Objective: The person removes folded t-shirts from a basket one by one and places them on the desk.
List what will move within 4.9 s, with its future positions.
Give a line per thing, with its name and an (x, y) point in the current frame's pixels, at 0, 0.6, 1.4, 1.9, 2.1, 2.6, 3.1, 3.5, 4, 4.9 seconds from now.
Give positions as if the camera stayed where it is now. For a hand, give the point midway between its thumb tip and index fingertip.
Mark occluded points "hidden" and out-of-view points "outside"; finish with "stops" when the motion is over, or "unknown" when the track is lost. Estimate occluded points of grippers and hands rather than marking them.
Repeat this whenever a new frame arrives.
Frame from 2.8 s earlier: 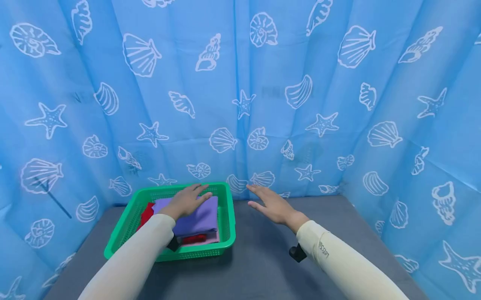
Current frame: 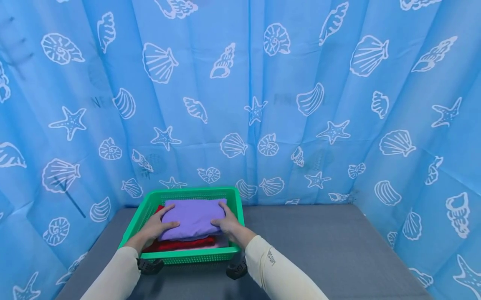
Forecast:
folded purple t-shirt: (192, 218) (193, 218) (194, 216) (201, 214) (205, 213) (217, 212) (229, 213) (236, 215) (243, 215) (253, 214)
right hand: (220, 212) (220, 211) (223, 209) (230, 207) (235, 207) (246, 206) (258, 207) (265, 208) (273, 210) (282, 211)

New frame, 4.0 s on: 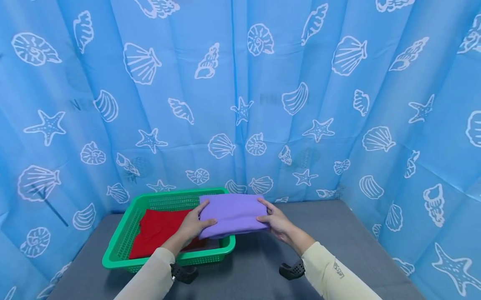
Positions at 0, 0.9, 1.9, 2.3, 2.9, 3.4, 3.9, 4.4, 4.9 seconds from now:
folded purple t-shirt: (232, 215) (243, 214) (247, 210) (256, 208) (273, 211) (283, 215) (285, 218) stops
left hand: (217, 210) (227, 209) (231, 204) (239, 202) (259, 206) (269, 213) (270, 218) stops
right hand: (262, 208) (271, 209) (277, 206) (285, 204) (303, 206) (312, 210) (313, 214) stops

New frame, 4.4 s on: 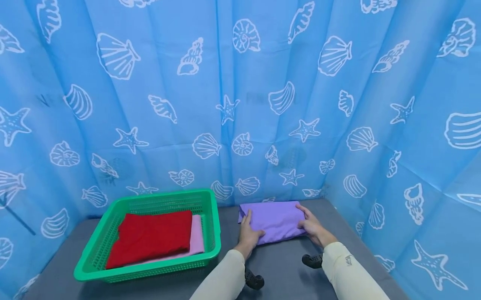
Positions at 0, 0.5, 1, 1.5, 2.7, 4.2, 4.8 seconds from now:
left hand: (262, 220) (260, 220) (260, 222) (259, 232) (249, 232) (134, 218) (136, 226)
right hand: (302, 216) (301, 216) (302, 219) (309, 230) (261, 220) (191, 218) (191, 222)

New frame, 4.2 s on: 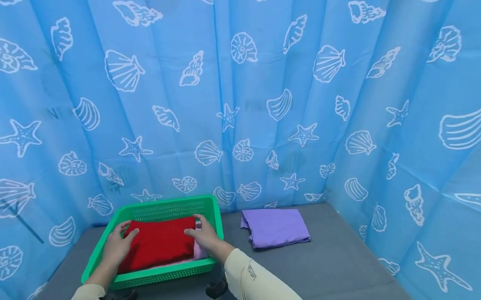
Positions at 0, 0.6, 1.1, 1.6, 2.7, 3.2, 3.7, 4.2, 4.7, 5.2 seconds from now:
folded red t-shirt: (159, 242) (159, 243) (159, 243) (160, 242) (160, 241) (159, 235) (159, 233) (159, 231) stops
left hand: (139, 223) (141, 231) (147, 234) (149, 233) (149, 234) (146, 230) (145, 227) (145, 225) stops
right hand: (194, 222) (194, 227) (192, 230) (190, 232) (189, 231) (188, 225) (187, 223) (188, 221) stops

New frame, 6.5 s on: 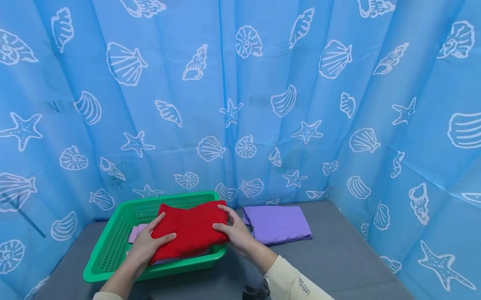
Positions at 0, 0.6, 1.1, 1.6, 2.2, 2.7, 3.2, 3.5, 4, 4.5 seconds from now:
folded red t-shirt: (190, 229) (200, 234) (213, 237) (229, 244) (242, 256) (256, 261) (268, 264) (278, 266) (292, 267) (304, 269)
left hand: (175, 223) (184, 225) (193, 228) (208, 236) (224, 245) (238, 253) (251, 257) (260, 258) (274, 261) (287, 265)
right hand: (220, 215) (231, 221) (246, 226) (263, 232) (277, 241) (290, 248) (303, 251) (311, 253) (323, 252) (335, 258)

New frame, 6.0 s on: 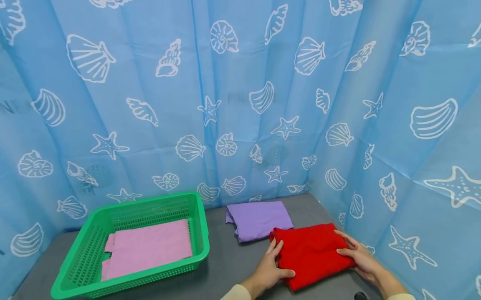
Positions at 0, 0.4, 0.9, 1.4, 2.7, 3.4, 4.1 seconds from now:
folded red t-shirt: (311, 253) (316, 251) (322, 249) stops
left hand: (293, 255) (297, 253) (303, 251) (304, 254) (276, 257) (234, 242) (170, 219)
right hand: (337, 239) (340, 237) (349, 235) (351, 237) (325, 236) (270, 229) (215, 218)

